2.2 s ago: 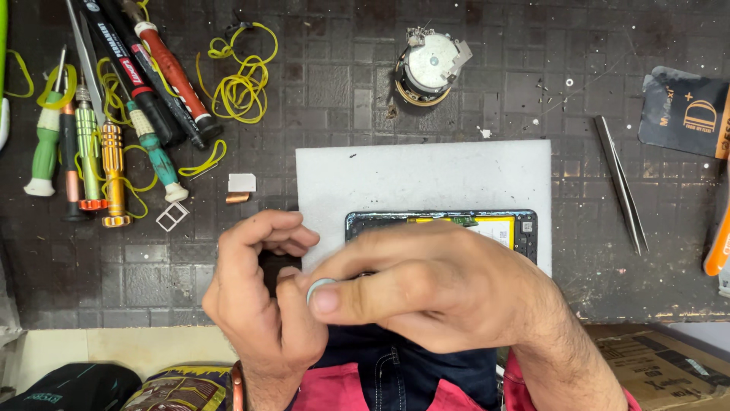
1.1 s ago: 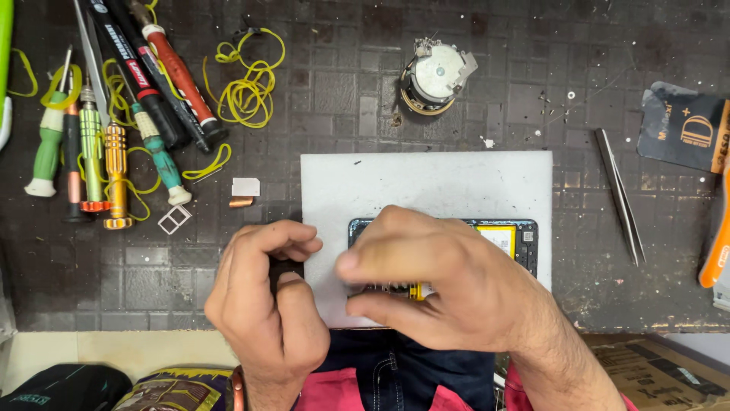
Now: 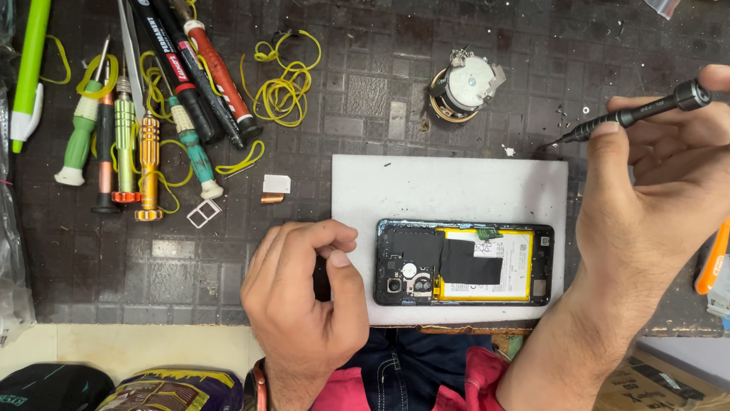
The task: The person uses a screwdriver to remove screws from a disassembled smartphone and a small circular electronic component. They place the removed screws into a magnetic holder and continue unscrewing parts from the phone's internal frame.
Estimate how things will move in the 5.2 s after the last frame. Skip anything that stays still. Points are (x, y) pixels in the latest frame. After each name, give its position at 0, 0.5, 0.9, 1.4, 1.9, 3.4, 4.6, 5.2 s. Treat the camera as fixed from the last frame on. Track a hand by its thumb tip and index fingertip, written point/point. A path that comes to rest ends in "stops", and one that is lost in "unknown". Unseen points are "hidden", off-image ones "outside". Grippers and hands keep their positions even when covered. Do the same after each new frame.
dark gray precision screwdriver: (631, 116) (631, 117) (578, 137) (477, 207) (454, 209) stops
right hand: (611, 149)/(655, 128) (617, 153)/(623, 134) (580, 141)/(645, 91) (486, 219)/(477, 144) (464, 225)/(458, 162) (463, 222)/(460, 158) (464, 224)/(460, 160) (457, 234)/(453, 167)

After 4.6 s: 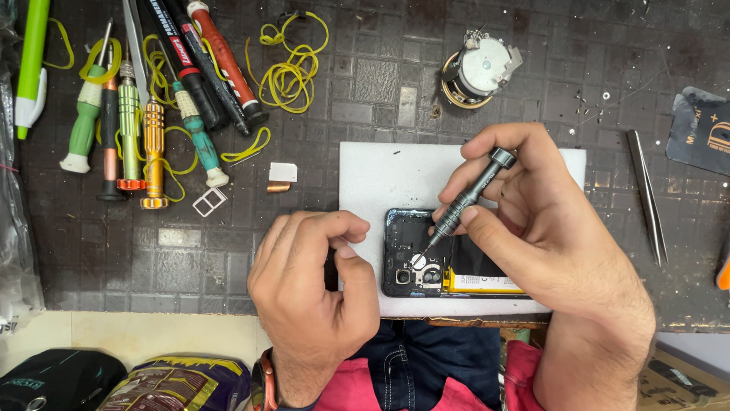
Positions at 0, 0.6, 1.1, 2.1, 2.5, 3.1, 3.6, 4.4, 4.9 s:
dark gray precision screwdriver: (468, 201) (465, 203) (473, 272) (447, 293) (437, 301) (436, 291) (435, 283) (449, 298) (448, 295)
left hand: (341, 246)/(350, 228) (342, 248)/(352, 229) (341, 248)/(351, 230) (343, 248)/(353, 230) (341, 249)/(351, 231) (342, 248)/(352, 231) (344, 246)/(354, 233) (346, 235)/(353, 227) (339, 218)/(351, 218)
right hand: (474, 216)/(470, 150) (466, 227)/(463, 157) (438, 329)/(427, 309) (441, 326)/(437, 303) (458, 355)/(431, 340) (440, 311)/(443, 283) (446, 321)/(445, 294) (443, 318)/(463, 301) (441, 307)/(467, 284)

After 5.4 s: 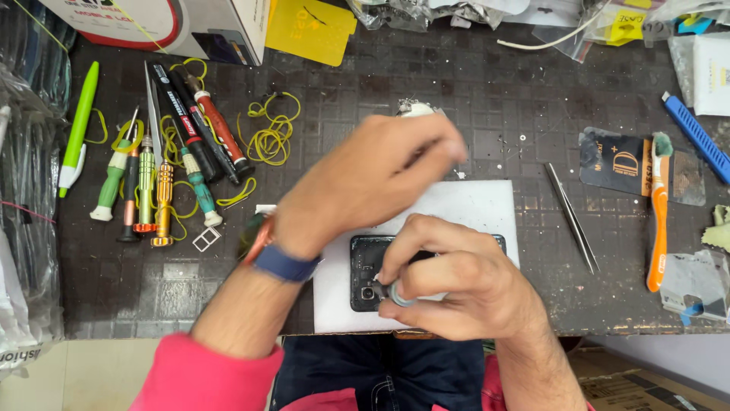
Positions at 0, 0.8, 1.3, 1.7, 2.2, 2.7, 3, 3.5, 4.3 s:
dark gray precision screwdriver: (394, 293) (391, 278) (382, 299) (381, 300) (379, 289) (364, 304) (367, 302) (373, 312) (372, 297)
round metal speaker magnet: (417, 111) (426, 105) (428, 86) stops
left hand: (451, 145)/(449, 148) (455, 142)/(428, 163) (450, 136)/(436, 143) stops
right hand: (383, 312)/(399, 284) (391, 311)/(405, 272) (382, 312)/(392, 294) (372, 317)/(392, 296) (376, 301)/(389, 290) (376, 316)/(373, 290) (381, 312)/(381, 310) (376, 327)/(387, 316) (382, 313)/(386, 302)

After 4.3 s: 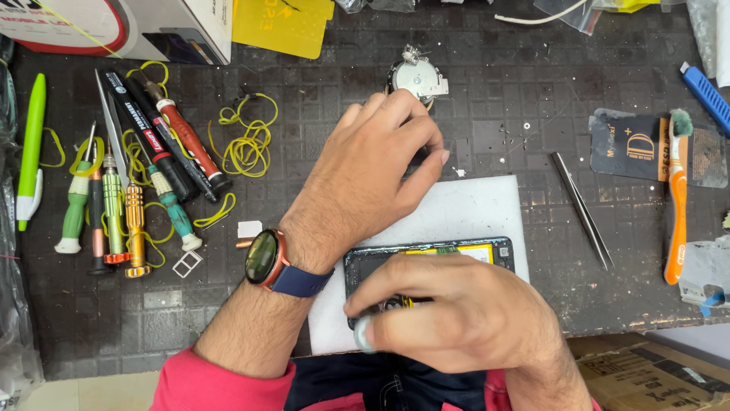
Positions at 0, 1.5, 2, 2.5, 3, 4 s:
dark gray precision screwdriver: (366, 329) (586, 180) (590, 169) (584, 168) (574, 184) (563, 201)
tiny phone screw: hidden (508, 171) (514, 163) (506, 164) (479, 184) (464, 202)
left hand: (440, 157)/(430, 150) (426, 149)/(421, 148) (426, 149)/(421, 147) (451, 179)/(441, 163) (468, 207)/(455, 173) (459, 206)/(457, 198)
right hand: (379, 344)/(382, 335) (561, 189)/(632, 177) (574, 175)/(623, 162) (569, 172)/(620, 168) (561, 191)/(625, 174) (554, 204)/(619, 189)

